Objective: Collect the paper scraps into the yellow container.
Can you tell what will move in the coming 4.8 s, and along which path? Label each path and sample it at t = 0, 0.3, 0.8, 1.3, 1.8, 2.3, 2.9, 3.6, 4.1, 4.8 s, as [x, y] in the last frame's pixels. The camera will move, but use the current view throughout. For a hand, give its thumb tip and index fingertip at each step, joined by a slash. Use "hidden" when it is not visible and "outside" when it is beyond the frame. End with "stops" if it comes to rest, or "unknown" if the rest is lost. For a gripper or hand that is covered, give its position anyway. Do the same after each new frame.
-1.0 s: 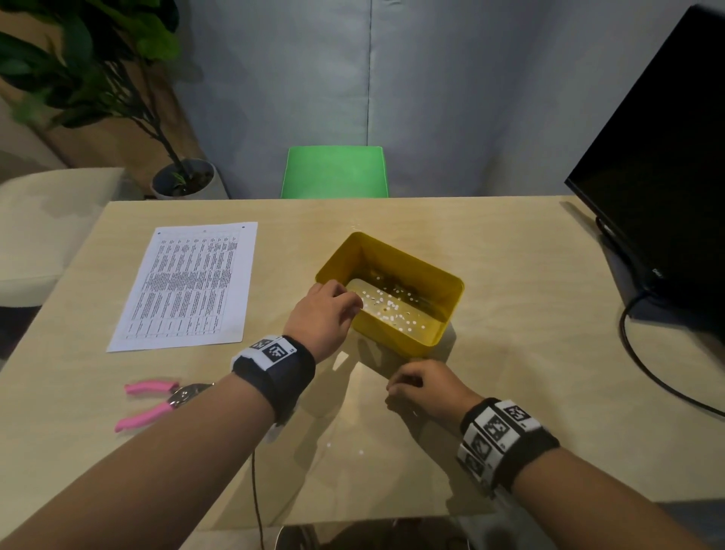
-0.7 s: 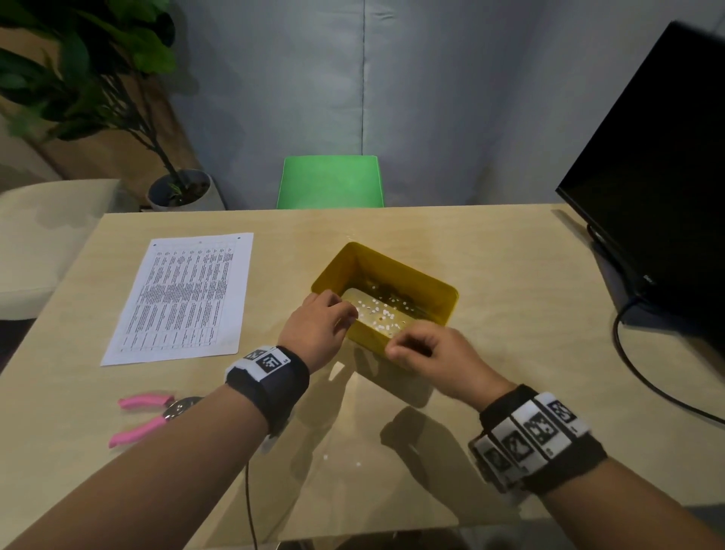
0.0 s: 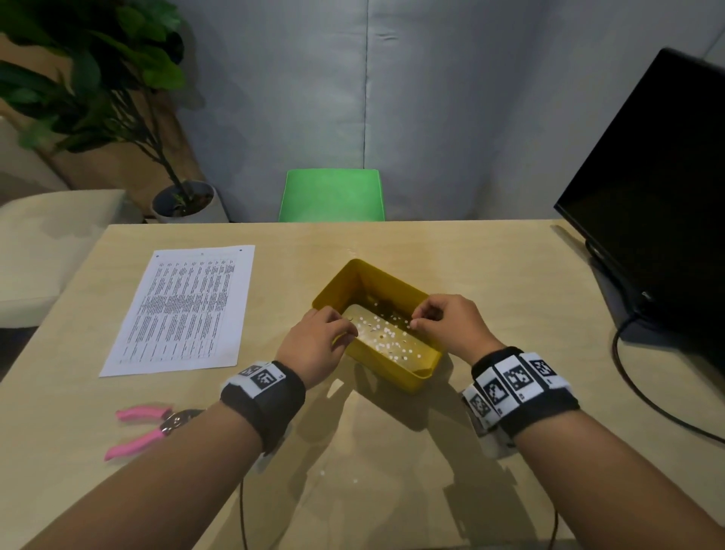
left hand: [353, 332]/[359, 326] [353, 331]/[359, 326] [353, 331]/[358, 328] [354, 330]/[359, 326] [353, 330]/[359, 326] [340, 346]/[338, 315] [307, 385]/[304, 344] [305, 411]/[303, 364] [333, 472]/[312, 381] [328, 460]/[315, 376]
right hand: [414, 321]/[413, 320] [417, 323]/[412, 321] [352, 477]/[360, 448] [348, 476]/[356, 447] [349, 436]/[347, 427] [370, 367]/[369, 366] [409, 329]/[405, 331] [408, 332]/[414, 333] [412, 321]/[412, 322] [423, 313]/[427, 295]

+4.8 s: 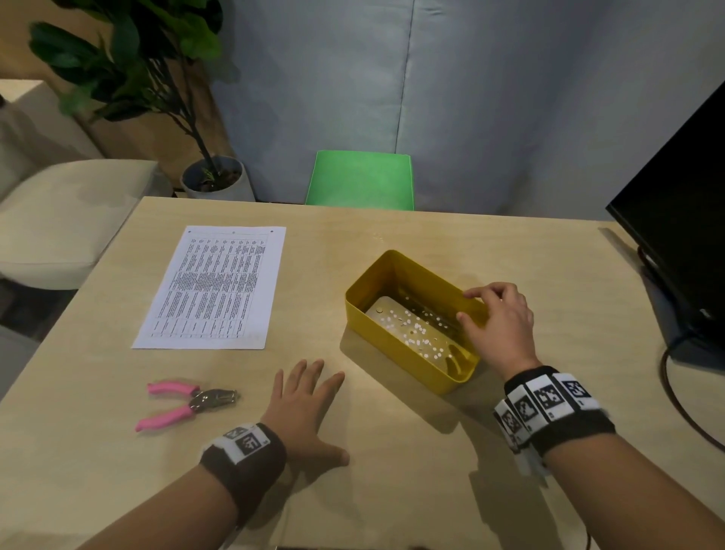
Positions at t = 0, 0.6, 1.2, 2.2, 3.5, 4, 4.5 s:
yellow plastic container: [415, 320] [415, 317] [416, 318] [421, 316] [448, 318] [506, 296] [558, 298]
left hand: [353, 454]/[343, 368] [347, 390]/[346, 384] [342, 375]/[343, 380] [375, 319]/[371, 321] [401, 296]/[382, 268] [475, 302]/[442, 255] [514, 299]/[505, 268]
right hand: [461, 313]/[466, 295] [462, 310]/[467, 294] [459, 312]/[466, 292] [462, 308]/[468, 291] [488, 306]/[480, 292] [540, 308]/[536, 302] [577, 321]/[574, 316]

